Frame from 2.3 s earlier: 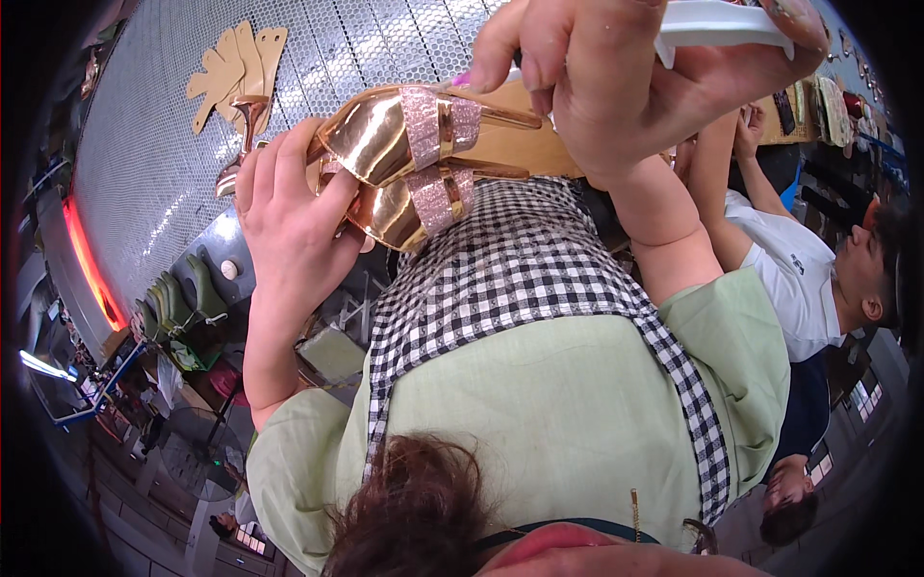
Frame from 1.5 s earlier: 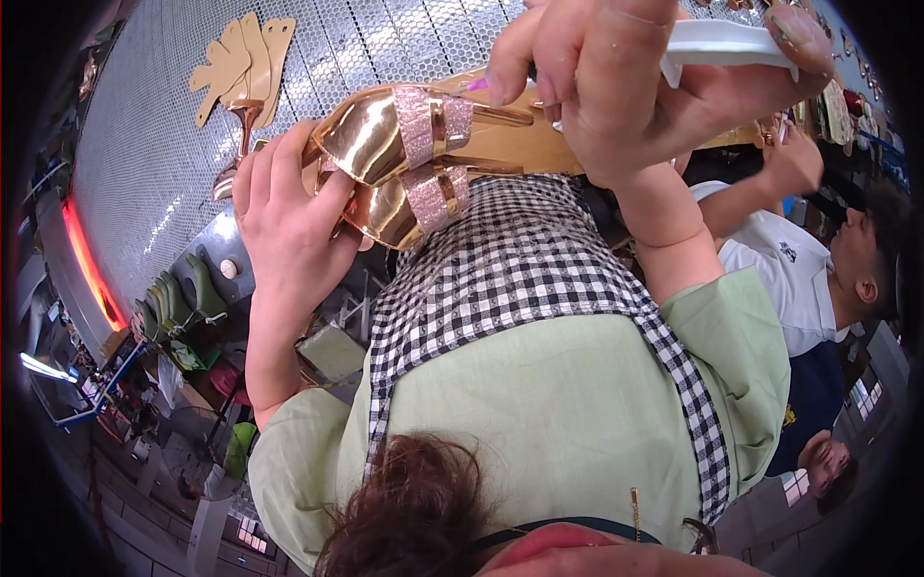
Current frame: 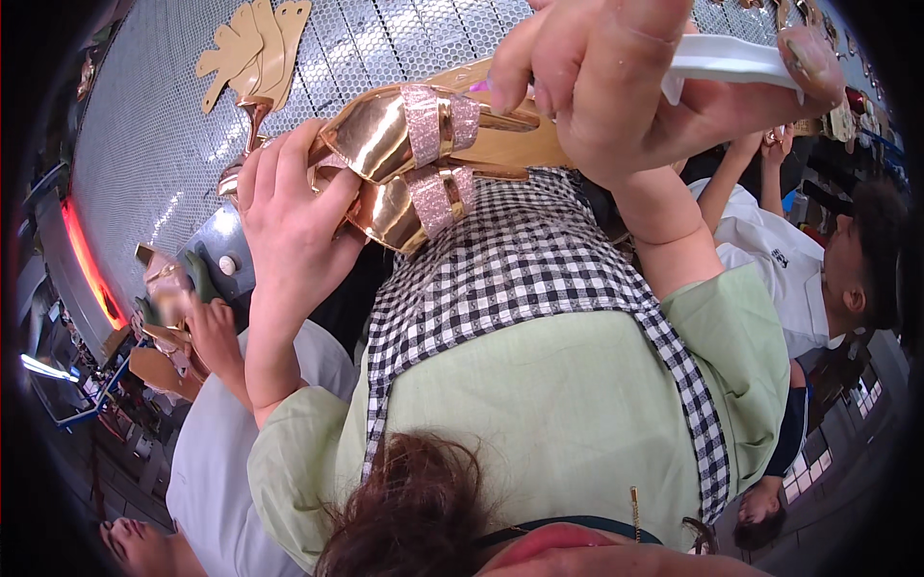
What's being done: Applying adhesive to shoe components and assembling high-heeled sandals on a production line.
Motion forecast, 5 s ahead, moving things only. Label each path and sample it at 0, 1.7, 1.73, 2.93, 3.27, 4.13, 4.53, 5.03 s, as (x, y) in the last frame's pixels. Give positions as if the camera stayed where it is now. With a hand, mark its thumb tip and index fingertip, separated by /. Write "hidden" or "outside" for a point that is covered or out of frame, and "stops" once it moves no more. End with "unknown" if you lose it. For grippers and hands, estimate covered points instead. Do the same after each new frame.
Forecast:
glue syringe with pink tip: (690, 58) (552, 118) (550, 118) (587, 120) (595, 120) (585, 126) (634, 126) (647, 128)
left hand: (348, 202)/(343, 168) (349, 214)/(364, 175) (348, 215)/(363, 176) (352, 208)/(350, 180) (354, 209)/(352, 178) stops
right hand: (608, 8)/(561, 77) (526, 112)/(486, 162) (518, 115)/(482, 164) (535, 111)/(512, 158) (568, 102)/(519, 159) (541, 99)/(516, 161) (686, 140)/(556, 162) (727, 158)/(568, 156)

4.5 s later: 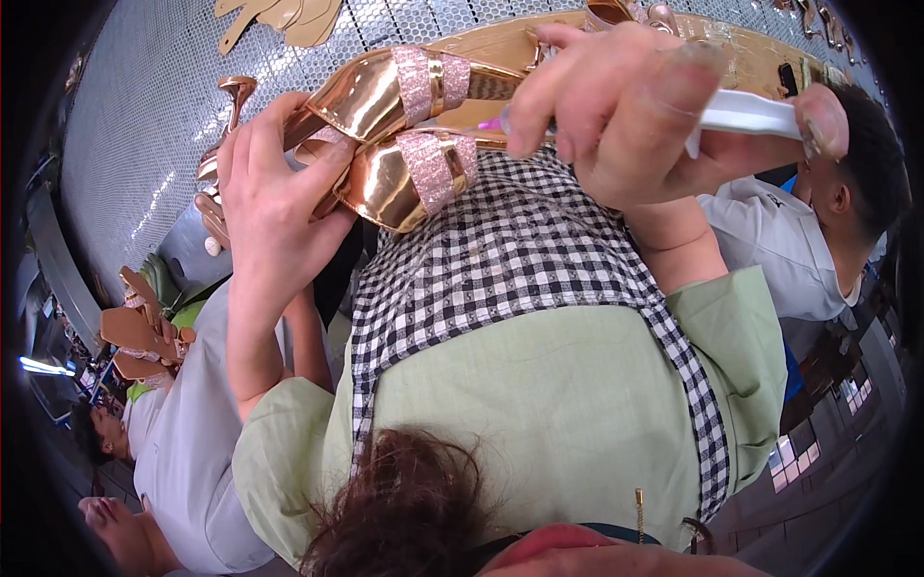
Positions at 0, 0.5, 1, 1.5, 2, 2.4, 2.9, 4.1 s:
glue syringe with pink tip: (715, 111) (721, 115) (702, 112) (719, 125) (703, 135) (838, 73) (807, 26) outside
pair of rose-gold heeled sandals: (396, 134) (398, 134) (404, 133) (401, 130) (399, 125) outside outside outside
stack of tan insoles: (282, 16) (282, 16) (282, 16) (282, 16) (282, 16) (282, 16) (282, 16) outside
left hand: (332, 193)/(342, 144) (339, 184)/(342, 148) (337, 186)/(348, 148) (337, 181)/(340, 145) (338, 179)/(335, 140) outside outside outside
right hand: (780, 142)/(603, 140) (803, 168)/(617, 134) (747, 143)/(578, 137) (787, 161)/(605, 147) (745, 127)/(595, 144) unknown

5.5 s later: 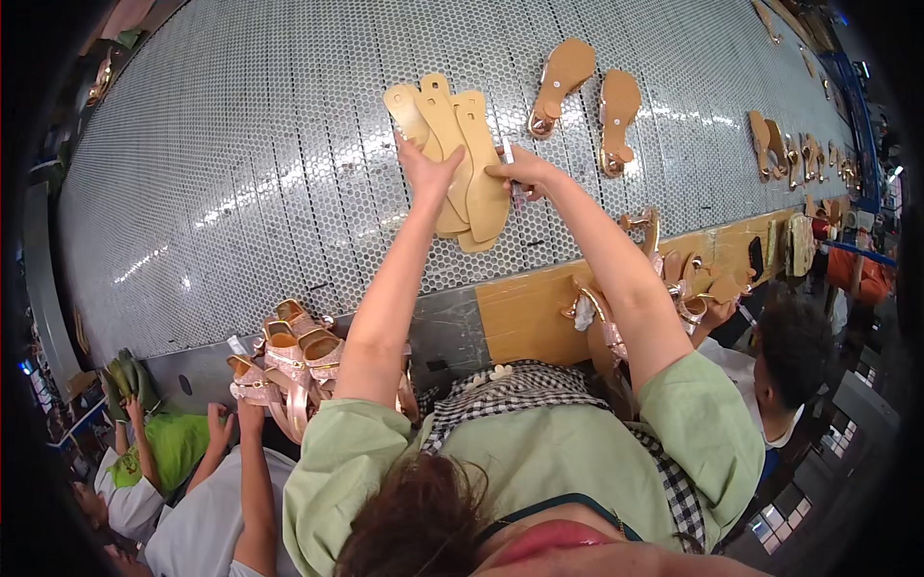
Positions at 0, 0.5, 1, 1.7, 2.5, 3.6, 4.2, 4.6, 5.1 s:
glue syringe with pink tip: (510, 159) (509, 163) (492, 167) (487, 174) (472, 121) (475, 291) (493, 373) (537, 432) (726, 455)
stack of tan insoles: (455, 162) (461, 167) (453, 180) (437, 172) (443, 152) (450, 271) (455, 323) (469, 347) (469, 347)
rose-gold heeled sandal: hidden (354, 376) (354, 376) (354, 376) (354, 376) (354, 376) (354, 376) (370, 387) (445, 478)
left hand: (458, 146)/(399, 138) (454, 162)/(429, 154) (451, 180)/(433, 162) (431, 193)/(415, 165) (430, 121)/(437, 117) (442, 298)/(439, 261) (453, 382)/(428, 357) (372, 407)/(354, 408) (444, 505)/(478, 508)
right hand: (484, 170)/(487, 160) (486, 183)/(488, 167) (474, 190)/(480, 174) (461, 199)/(462, 161) (446, 132)/(462, 128) (445, 313)/(452, 284) (472, 390)/(472, 354) (502, 445)/(500, 407) (761, 487)/(795, 431)

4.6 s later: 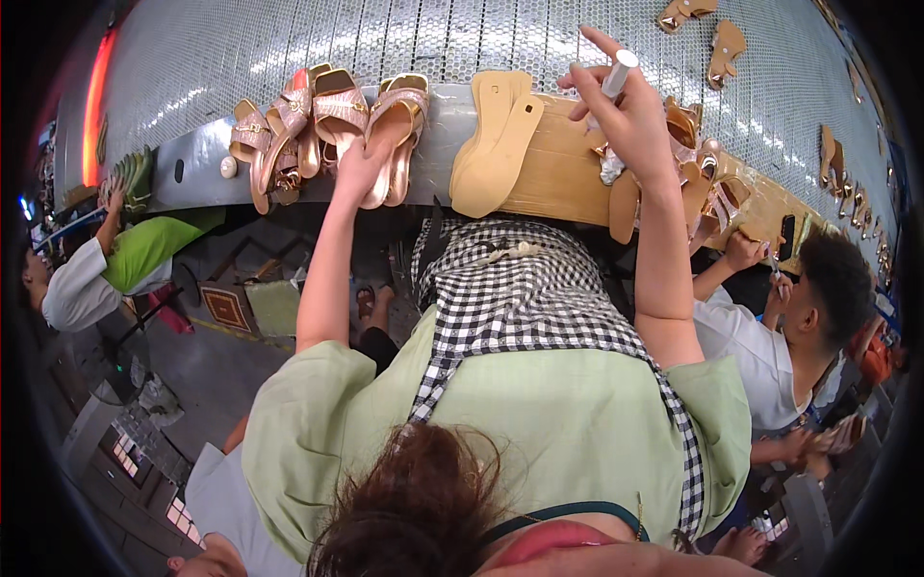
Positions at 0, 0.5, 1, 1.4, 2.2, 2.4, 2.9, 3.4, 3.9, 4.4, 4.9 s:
glue syringe with pink tip: (615, 79) (821, 138) (788, 189) (775, 198) (764, 178) (769, 185) (765, 174) (769, 186) (755, 163) (767, 178) (767, 184)
rose-gold heeled sandal: (393, 130) (486, 100) (589, 163) (591, 163) (609, 172) (612, 173) (627, 181) (633, 183) (645, 191) (656, 199) (665, 201)
left hand: (388, 141)/(364, 150) (474, 126)/(517, 160) (574, 196)/(587, 211) (573, 193)/(585, 216) (578, 196)/(590, 211) (577, 195)/(589, 213) (578, 202)/(587, 213) stops
right hand: (573, 78)/(579, 39) (869, 167)/(869, 126) unknown

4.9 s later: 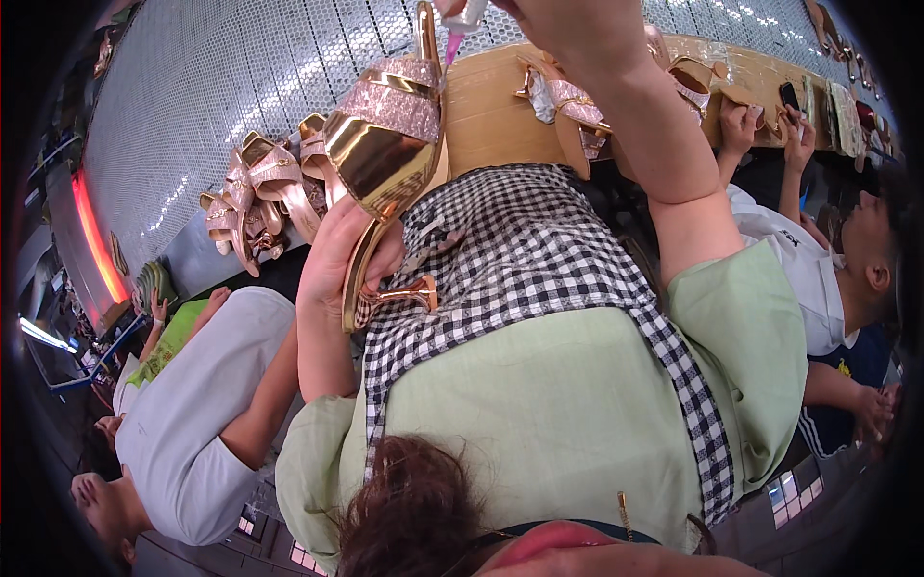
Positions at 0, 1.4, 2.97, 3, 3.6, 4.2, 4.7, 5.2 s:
glue syringe with pink tip: (466, 17) (445, 47) outside outside outside (382, 36) outside (465, 111)
rose-gold heeled sandal: (385, 153) (378, 157) outside outside outside stops
rose-gold heeled sandal: (277, 176) (277, 176) (277, 176) (277, 176) (266, 196) (282, 221) (359, 169) (398, 200)
left hand: (375, 199)/(405, 201) (372, 192)/(422, 178) outside outside (262, 196)/(255, 206) (245, 253)/(275, 247) (309, 251)/(279, 203) (341, 255)/(376, 229)

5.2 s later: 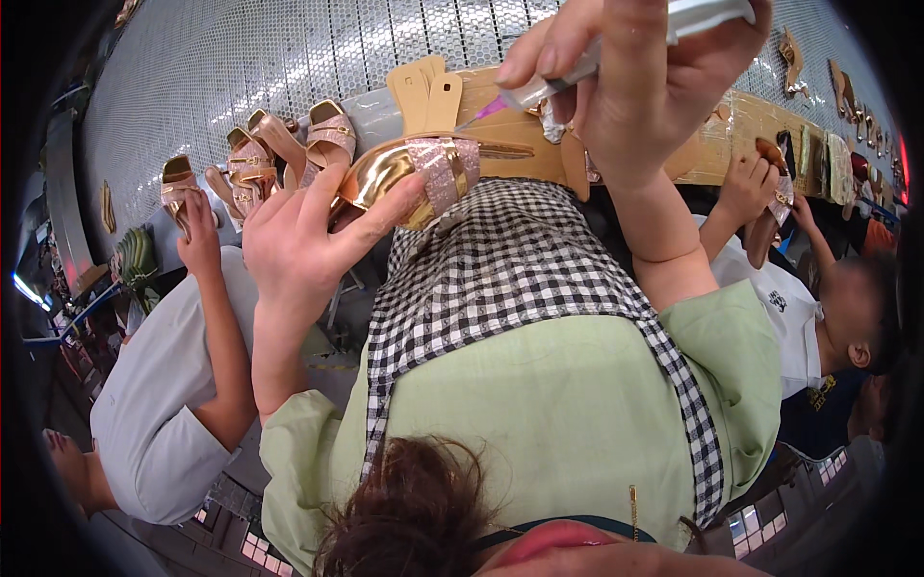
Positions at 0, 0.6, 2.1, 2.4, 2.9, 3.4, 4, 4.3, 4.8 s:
glue syringe with pink tip: (592, 61) (601, 47) (669, 84) (671, 86) (666, 84) (681, 93) (314, 42) (259, 20) hidden
rose-gold heeled sandal: (416, 176) (422, 182) (419, 181) (417, 176) (416, 177) (403, 178) (346, 202) (313, 205) (351, 253)
left hand: (361, 211)/(418, 181) (362, 217)/(423, 189) (367, 207)/(428, 181) (363, 206)/(411, 175) (365, 207)/(419, 175) (334, 223)/(390, 192) (258, 276)/(297, 257) (225, 293)/(241, 279) (277, 389)/(268, 395)
right hand: outside (540, 6)/outside (599, 50)/(615, 54) (571, 61)/(566, 112) (591, 45)/(572, 88) (754, 66)/(822, 38) (317, 185)/(245, 204) (289, 194)/(247, 212) (483, 48)/(424, 33)

